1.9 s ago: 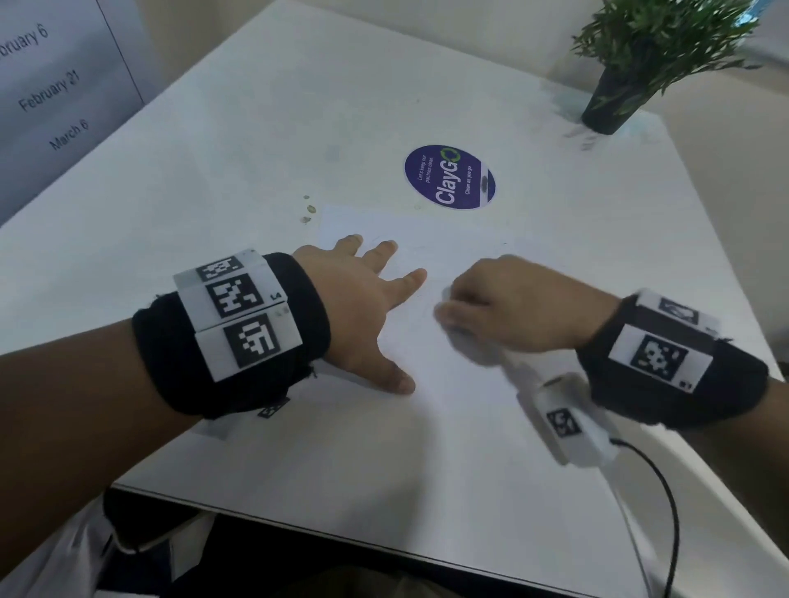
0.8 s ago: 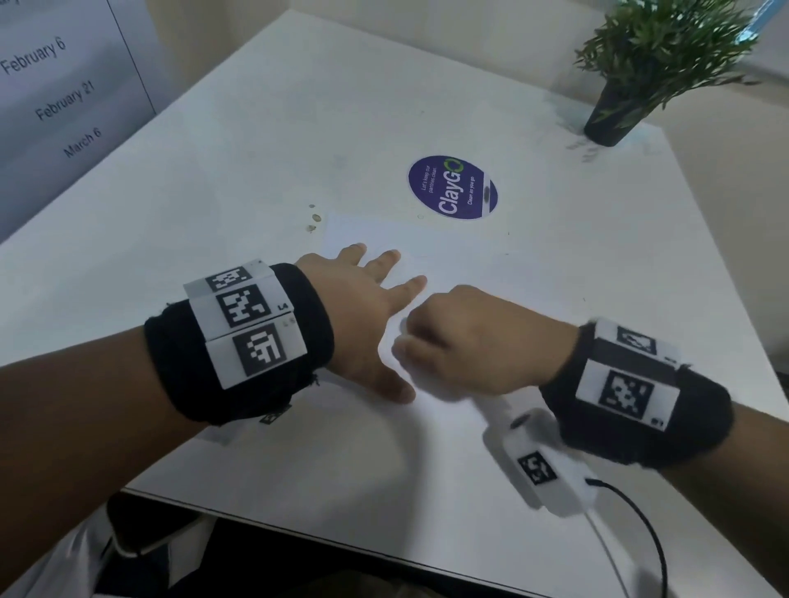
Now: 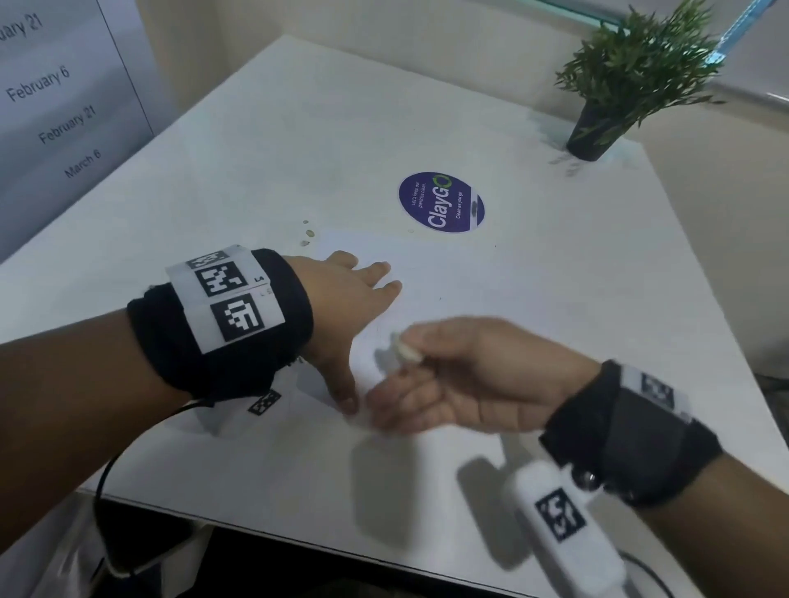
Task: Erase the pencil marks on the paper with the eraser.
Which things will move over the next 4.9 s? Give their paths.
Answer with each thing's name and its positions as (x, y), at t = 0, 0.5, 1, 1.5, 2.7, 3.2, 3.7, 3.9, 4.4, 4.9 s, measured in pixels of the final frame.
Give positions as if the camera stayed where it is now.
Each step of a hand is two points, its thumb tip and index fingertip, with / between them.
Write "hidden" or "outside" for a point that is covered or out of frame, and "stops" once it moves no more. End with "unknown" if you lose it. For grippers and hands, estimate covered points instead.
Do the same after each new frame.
white sheet of paper: (438, 323) (437, 347) (430, 391) (441, 408) stops
small white eraser: (406, 349) (467, 324) (466, 351) (428, 349) hidden hidden hidden hidden hidden hidden
left hand: (351, 413)/(394, 280) (348, 436)/(399, 311) (386, 441)/(405, 336) (405, 434)/(411, 336) (398, 422)/(398, 314) (399, 422)/(390, 305) stops
right hand: (395, 344)/(404, 365) (458, 323)/(460, 349) (455, 347)/(453, 370) (415, 367)/(463, 387) (430, 320)/(466, 333) (413, 310)/(454, 325) (426, 305)/(463, 323) (421, 292)/(459, 312) (433, 319)/(472, 340) (480, 314)/(520, 333)

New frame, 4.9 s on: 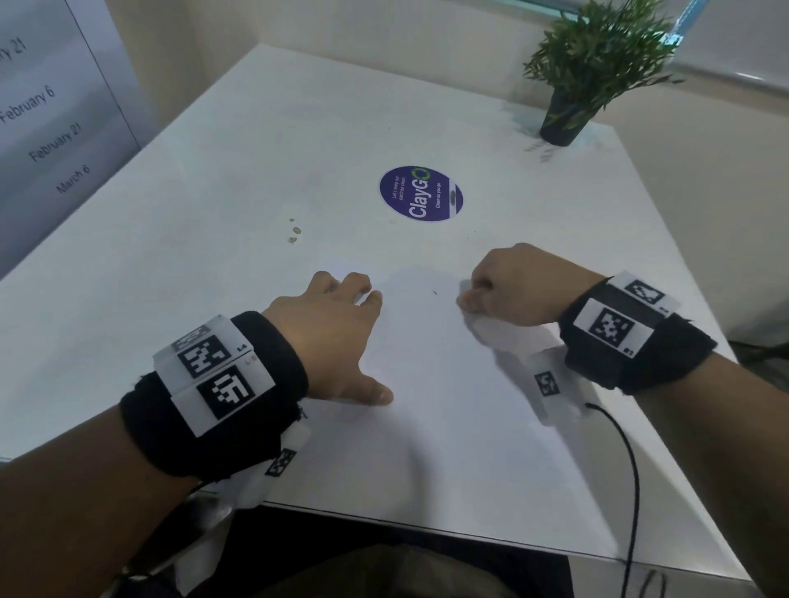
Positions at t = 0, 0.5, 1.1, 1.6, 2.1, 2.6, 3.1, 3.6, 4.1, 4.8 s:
small white eraser: hidden (557, 226) hidden hidden (408, 273) hidden hidden hidden hidden hidden
left hand: (387, 396)/(376, 296) (388, 396)/(369, 303) (395, 402)/(359, 295) (397, 401)/(348, 298) (389, 379)/(335, 329) (356, 347)/(333, 300) stops
right hand: (462, 295)/(499, 308) (557, 218)/(550, 235) (418, 270)/(433, 296) (426, 270)/(457, 288) (409, 270)/(438, 293) (358, 291)/(388, 305) (344, 299)/(375, 313) (354, 302)/(386, 317) (373, 287)/(403, 304) (381, 293)/(414, 308)

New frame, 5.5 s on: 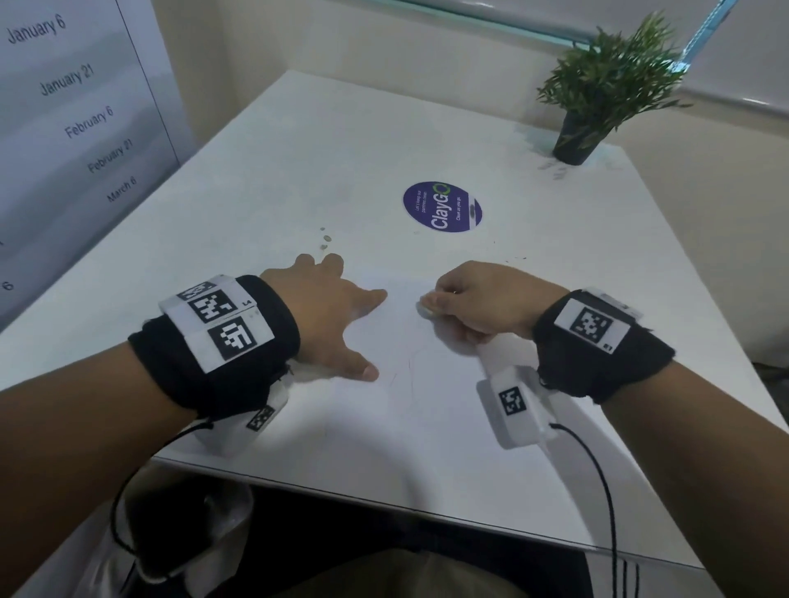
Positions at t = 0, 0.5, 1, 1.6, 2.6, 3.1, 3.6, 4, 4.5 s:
white sheet of paper: (438, 370) (445, 362) (448, 362) (452, 363) (455, 367) (453, 365) (453, 363) (456, 362) (463, 362)
small white eraser: (424, 307) (441, 300) hidden hidden hidden hidden hidden hidden hidden
left hand: (381, 370)/(382, 291) (379, 390)/(381, 287) (379, 391)/(382, 288) (384, 389)/(384, 287) stops
right hand: (427, 297)/(449, 325) (435, 307)/(469, 328) (425, 310)/(455, 331) (450, 322)/(486, 339) (395, 341)/(427, 352) (373, 355)/(405, 366) (382, 364)/(420, 379) (374, 357)/(410, 369) (405, 341)/(433, 362)

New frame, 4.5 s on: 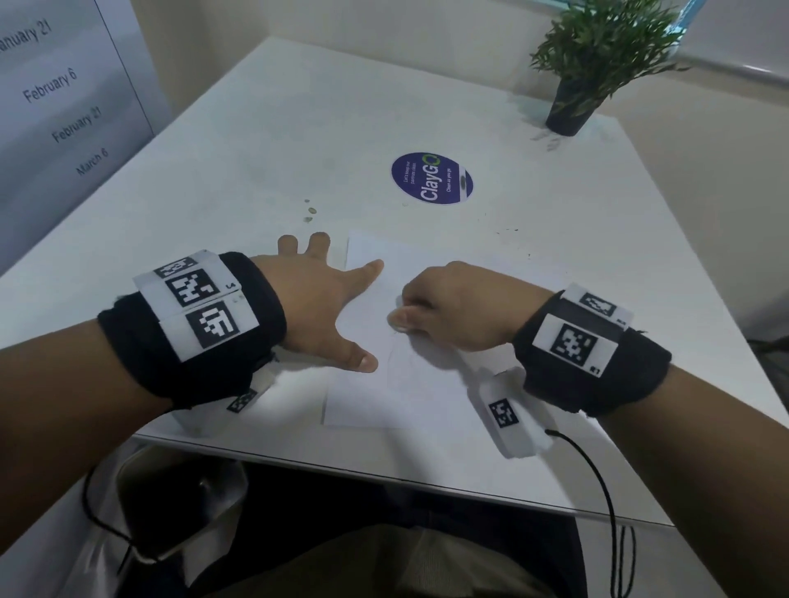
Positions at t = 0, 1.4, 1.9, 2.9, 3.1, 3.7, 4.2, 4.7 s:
left hand: (377, 362)/(383, 261) (385, 390)/(390, 272) (384, 388)/(390, 273) (381, 390)/(388, 275) (382, 390)/(388, 275) (380, 390)/(388, 274) (383, 396)/(390, 278) (381, 399)/(390, 279)
right hand: (393, 313)/(423, 333) (410, 341)/(452, 351) (442, 322)/(482, 336) (431, 339)/(477, 351) (424, 362)/(471, 374) (425, 356)/(474, 371) (421, 380)/(470, 396) (451, 377)/(503, 391)

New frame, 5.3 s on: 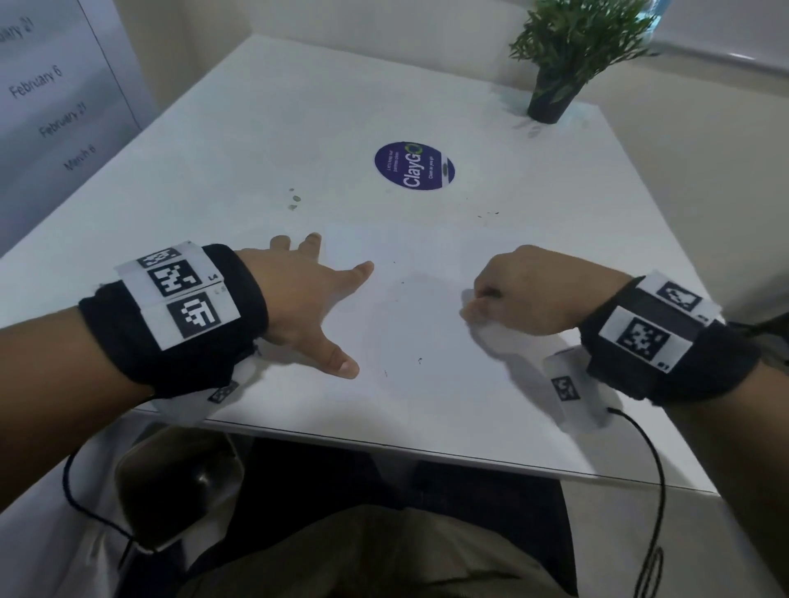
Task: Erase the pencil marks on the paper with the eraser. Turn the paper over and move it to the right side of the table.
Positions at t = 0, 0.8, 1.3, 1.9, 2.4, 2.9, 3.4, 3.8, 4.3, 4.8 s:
white sheet of paper: (436, 316) (438, 315) (440, 295) (458, 221) (487, 156) (496, 146) (522, 122) (535, 140) (631, 149) (721, 264)
small white eraser: (430, 330) (424, 287) hidden hidden hidden hidden hidden hidden hidden hidden
left hand: (360, 373)/(370, 260) (359, 372)/(368, 260) (357, 288)/(377, 223) (348, 150)/(344, 132) (364, 122)/(351, 73) (373, 111)/(352, 43) (390, 82)/outside (491, 102)/outside (518, 234)/outside (616, 224)/(635, 173)
right hand: (458, 303)/(497, 319) (423, 288)/(466, 303) (540, 271)/(571, 261) (554, 232)/(559, 244) (609, 173)/(603, 186) (623, 171)/(610, 182) (645, 161)/(646, 178) (667, 169)/(660, 183) (786, 183)/(743, 195) (786, 316)/outside

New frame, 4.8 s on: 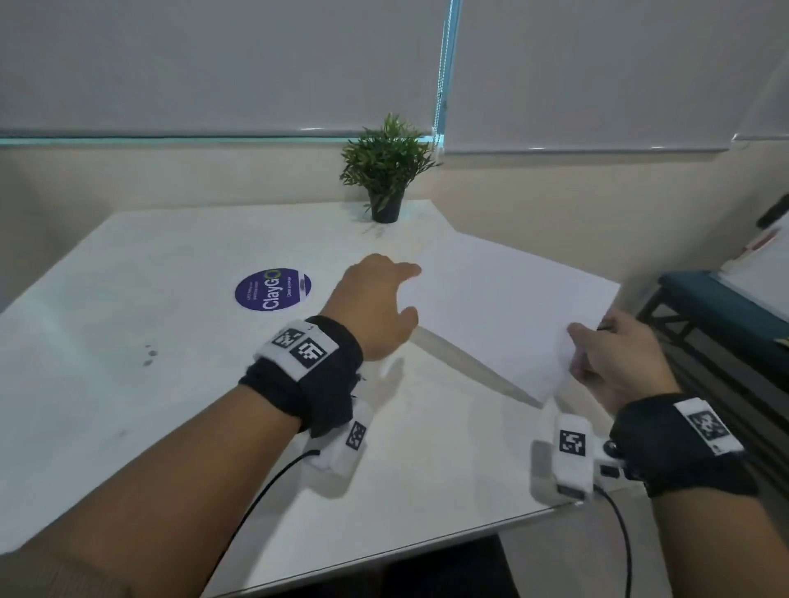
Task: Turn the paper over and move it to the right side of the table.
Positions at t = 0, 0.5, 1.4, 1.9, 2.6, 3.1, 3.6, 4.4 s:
white sheet of paper: (505, 308) (545, 367) (537, 378) (528, 380) (526, 382) (525, 383) (523, 383) (512, 378)
left hand: (414, 303)/(417, 261) (484, 406)/(509, 410) (461, 426)/(483, 426) (469, 419)/(494, 426) (458, 433)/(504, 410) (453, 438)/(503, 410) (461, 435)/(504, 412) (457, 437)/(509, 403)
right hand: (572, 331)/(577, 325) (600, 350)/(628, 318) (463, 324)/(502, 366) (466, 296)/(488, 346) (469, 304)/(466, 366) (485, 285)/(456, 333) (488, 274)/(460, 318) (431, 288)/(418, 322)

